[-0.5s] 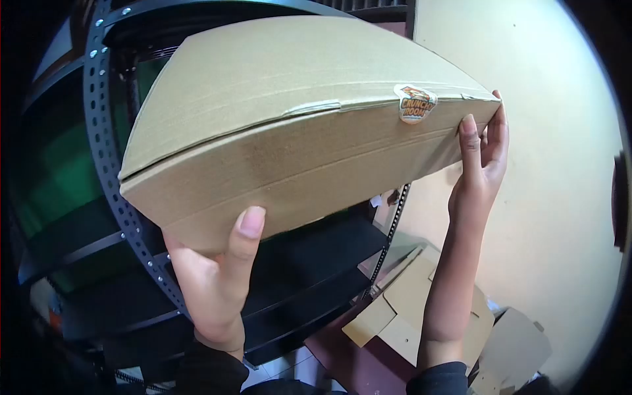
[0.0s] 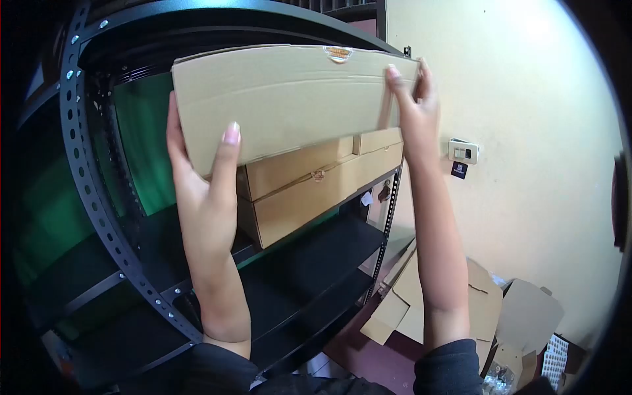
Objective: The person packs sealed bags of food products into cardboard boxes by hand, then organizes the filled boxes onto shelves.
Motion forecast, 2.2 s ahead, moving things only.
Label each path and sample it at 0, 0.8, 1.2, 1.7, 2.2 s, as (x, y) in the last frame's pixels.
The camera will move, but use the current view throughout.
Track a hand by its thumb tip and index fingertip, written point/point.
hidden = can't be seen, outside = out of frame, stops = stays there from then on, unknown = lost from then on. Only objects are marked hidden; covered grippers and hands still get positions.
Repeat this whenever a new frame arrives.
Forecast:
cardboard box with orange sticker: (296, 104) (276, 100) (271, 99) (269, 100) (281, 100)
cardboard box with orange sticker: (299, 165) (299, 165) (288, 157) (285, 157) (298, 164)
left hand: (229, 128)/(188, 104) (181, 150)/(189, 133) (259, 174)/(203, 153) (245, 175)/(212, 153) (264, 179)/(225, 156)
right hand: (391, 72)/(418, 64) (363, 120)/(357, 117) (355, 136)/(350, 130) (349, 140)/(356, 121) (358, 146)/(366, 126)

